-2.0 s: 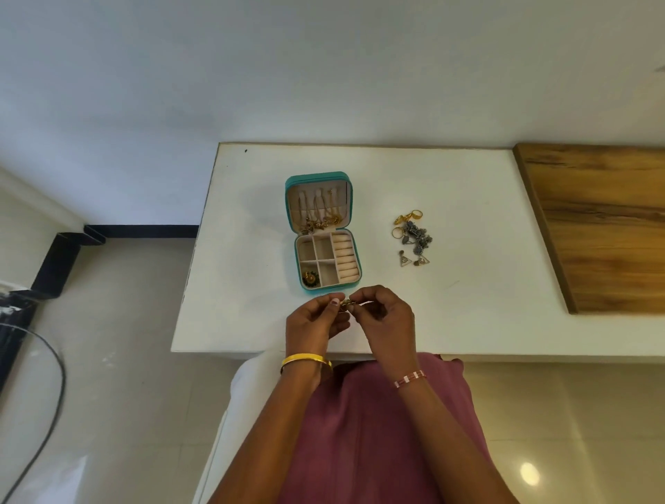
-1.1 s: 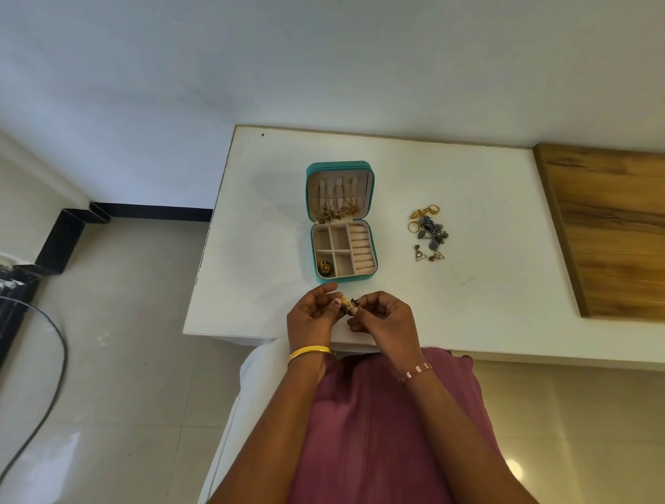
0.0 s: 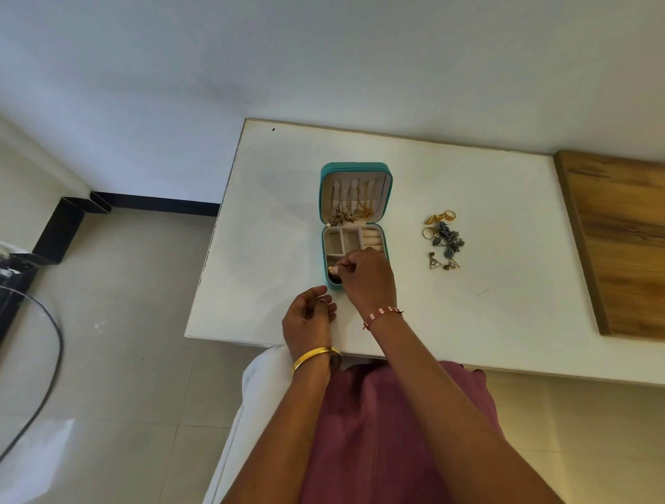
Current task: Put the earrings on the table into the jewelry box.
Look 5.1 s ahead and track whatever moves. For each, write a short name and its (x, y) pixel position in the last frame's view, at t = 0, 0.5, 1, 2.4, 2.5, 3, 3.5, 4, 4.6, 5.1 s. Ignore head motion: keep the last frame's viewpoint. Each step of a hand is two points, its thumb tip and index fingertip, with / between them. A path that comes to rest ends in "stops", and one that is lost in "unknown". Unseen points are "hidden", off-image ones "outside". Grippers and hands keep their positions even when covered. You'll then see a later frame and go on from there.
triangular drop earring: (433, 261) (433, 261) (433, 261) (395, 304) (395, 305) (385, 313) (340, 287) (351, 293) (361, 269) (355, 272)
triangular drop earring: (451, 265) (451, 265) hidden (451, 274) (449, 278) (438, 278) (356, 266) stops
left hand: (320, 301)/(324, 288) (331, 302)/(340, 291) (404, 296)/(421, 287) (395, 296)/(405, 299) (396, 297)/(405, 298) (385, 302)/(386, 300) (333, 279)/(337, 270) (343, 283)/(350, 277) (334, 281)/(353, 288) (343, 285)/(361, 291)
right hand: (340, 263)/(338, 262) (388, 276)/(382, 270) (437, 271)/(445, 254) (450, 275)/(449, 266) (446, 278)/(446, 274) (440, 281)/(437, 279) (360, 262)/(358, 256) (361, 282)/(357, 269) (366, 263)/(365, 256) (382, 263)/(376, 255)

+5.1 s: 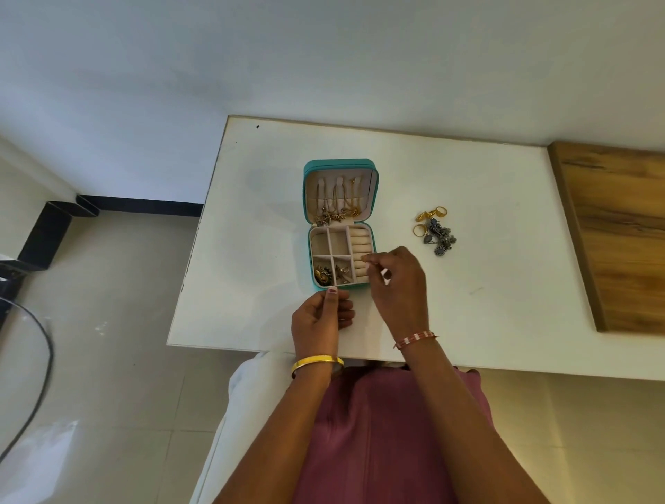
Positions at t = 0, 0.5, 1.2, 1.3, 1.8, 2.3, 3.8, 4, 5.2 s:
dark silver ornate earring: (447, 240) (444, 241) (399, 297) (399, 299) (395, 288) (417, 285) (366, 308) (363, 313) (348, 322)
dark silver ornate earring: (441, 248) (442, 246) (399, 304) (395, 310) (398, 301) (402, 291) (402, 291) (402, 291) (393, 298)
silver dangling bell earring: (434, 225) (435, 228) (385, 285) (386, 284) (391, 283) (398, 282) stops
silver dangling bell earring: (430, 237) (431, 238) (387, 294) (388, 294) (388, 290) stops
left hand: (330, 287)/(348, 293) (393, 283)/(409, 290) (371, 307)/(387, 313) (370, 307)/(387, 313) (365, 305)/(379, 306) (361, 305)/(378, 310) (359, 307)/(365, 297) (359, 306)/(363, 292) (351, 304)/(354, 293)
right hand: (370, 263)/(364, 255) (443, 247)/(448, 225) (392, 308)/(392, 285) (397, 299)/(399, 287) (386, 284)/(390, 276) (416, 279)/(421, 271) (368, 306)/(367, 291) (370, 305)/(368, 285) (389, 312)/(385, 306)

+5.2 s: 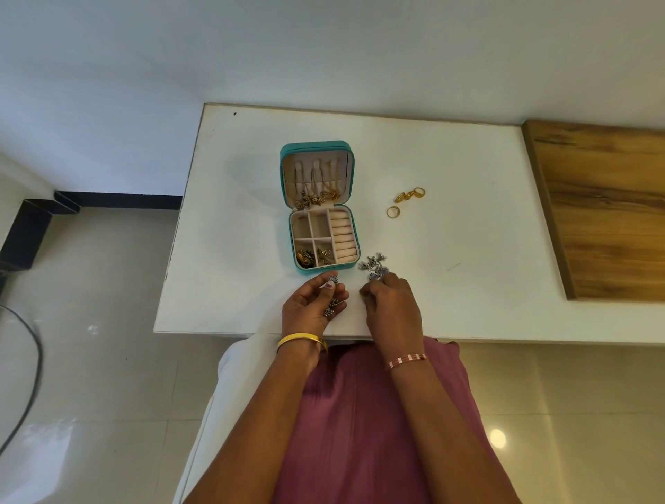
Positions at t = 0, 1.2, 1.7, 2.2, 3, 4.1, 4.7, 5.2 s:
dark silver ornate earring: (330, 301) (296, 230) (298, 238) (325, 271) (320, 222) stops
dark silver ornate earring: (374, 277) (327, 222) (320, 219) stops
silver dangling bell earring: (376, 260) hidden hidden hidden hidden (380, 268) (395, 263) (347, 303)
left hand: (333, 285)/(336, 274) (298, 230)/(297, 218) (295, 234)/(292, 221) (324, 264)/(319, 245) (288, 270)/(293, 261) (339, 290)/(350, 286) (339, 290)/(350, 284) (345, 294)/(355, 279)
right hand: (371, 291)/(367, 286) (333, 205)/(330, 208) (325, 199)/(327, 196) (324, 259)/(323, 253) (319, 208)/(317, 206) (381, 274)/(382, 267) (405, 261)/(406, 261) (351, 294)/(350, 291)

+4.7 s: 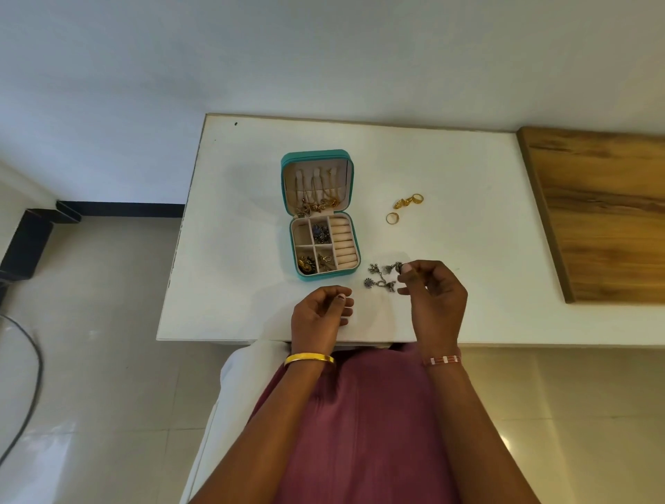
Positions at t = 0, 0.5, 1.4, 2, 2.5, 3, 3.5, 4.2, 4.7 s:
silver dangling bell earring: (395, 268) (348, 308) (330, 314) (287, 260) (292, 277) (311, 279) (315, 257) (309, 229) (310, 232)
silver dangling bell earring: (377, 280) (377, 280) (375, 280) (314, 226) (301, 230) (298, 234) stops
left hand: (339, 296)/(350, 290) (346, 300)/(356, 285) (332, 293)/(336, 293) (272, 235)/(278, 232) (278, 257)/(280, 249) (302, 271)/(303, 264) (293, 270)/(298, 259) (281, 276)/(288, 266) (282, 275)/(288, 265)
right hand: (404, 266)/(406, 266) (352, 300)/(351, 296) (383, 289)/(379, 285) (321, 221)/(320, 217) (308, 216)/(305, 212) (313, 265)/(307, 257) (319, 244)/(310, 237) (309, 215)/(305, 212) (316, 217)/(310, 215)

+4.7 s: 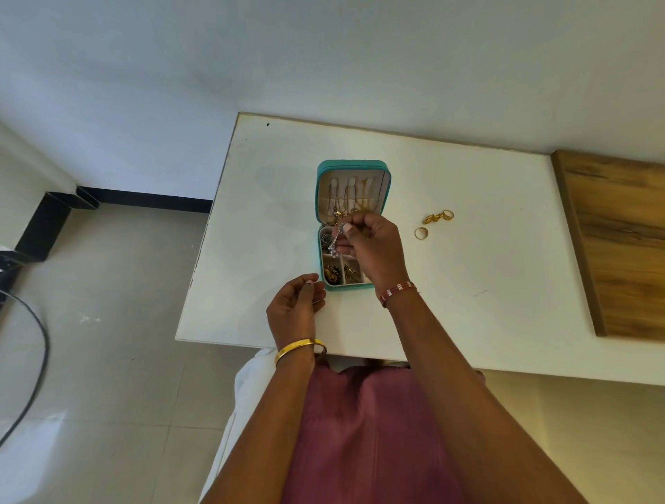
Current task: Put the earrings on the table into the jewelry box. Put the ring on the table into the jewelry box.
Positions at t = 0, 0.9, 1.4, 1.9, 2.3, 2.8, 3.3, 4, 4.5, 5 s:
thin gold ring: (421, 233) (421, 233) (428, 232) (421, 261) (418, 271) (416, 274) stops
gold ring: (435, 217) (435, 217) (439, 237) (442, 254) (444, 268) (455, 270) (409, 291) (380, 300) (370, 285) (370, 239)
left hand: (308, 283)/(315, 274) (378, 286)/(390, 282) (421, 251)/(418, 224) (410, 286)/(416, 247) (408, 280)/(414, 269) (403, 283)/(409, 275) (394, 293)/(395, 281) (369, 300)/(367, 286) (355, 286)/(353, 269) (337, 279)/(336, 267)
right hand: (348, 227)/(341, 224) (426, 254)/(416, 248) (441, 227)/(431, 206) (433, 276)/(427, 264) (436, 267)/(433, 262) (453, 266)/(445, 261) (409, 292)/(403, 279) (378, 301)/(376, 286) (371, 287)/(370, 282) (376, 230)/(371, 226)

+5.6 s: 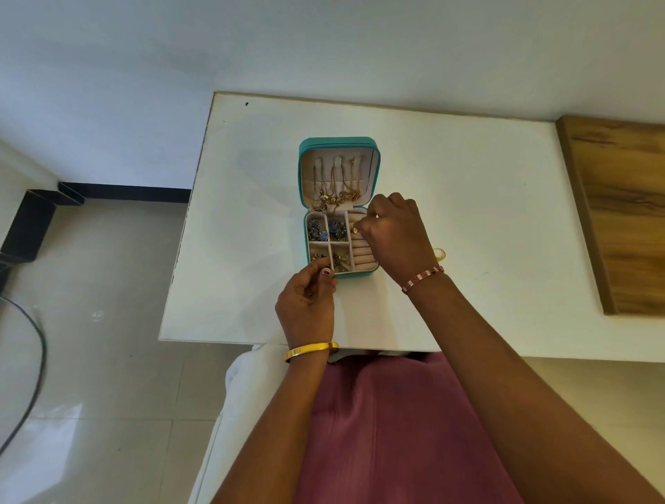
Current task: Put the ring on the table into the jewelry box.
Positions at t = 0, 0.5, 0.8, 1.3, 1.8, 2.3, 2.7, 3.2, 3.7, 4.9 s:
thin gold ring: (408, 262) (408, 262) (408, 262) (404, 273) (366, 283) (349, 280) (366, 242) (357, 238) stops
gold ring: (439, 255) (439, 255) (439, 255) (439, 255) (439, 255) (439, 255) (439, 255) (439, 255) hidden (368, 287)
left hand: (327, 270)/(324, 255) (347, 276)/(351, 264) (361, 286)/(366, 275) (362, 289)/(367, 279) (359, 285)/(360, 277) (344, 278)/(343, 265) (335, 279)/(338, 260) (335, 280)/(342, 266) (354, 283)/(359, 273) (363, 287)/(362, 274)
right hand: (370, 249)/(368, 240) (423, 255)/(417, 244) (415, 269)/(415, 254) (406, 266)/(412, 257) (369, 282)/(367, 275) (351, 283)/(352, 270) (374, 243)/(369, 232) (379, 270)/(369, 252) (423, 248)/(419, 236) (375, 284)/(374, 280)

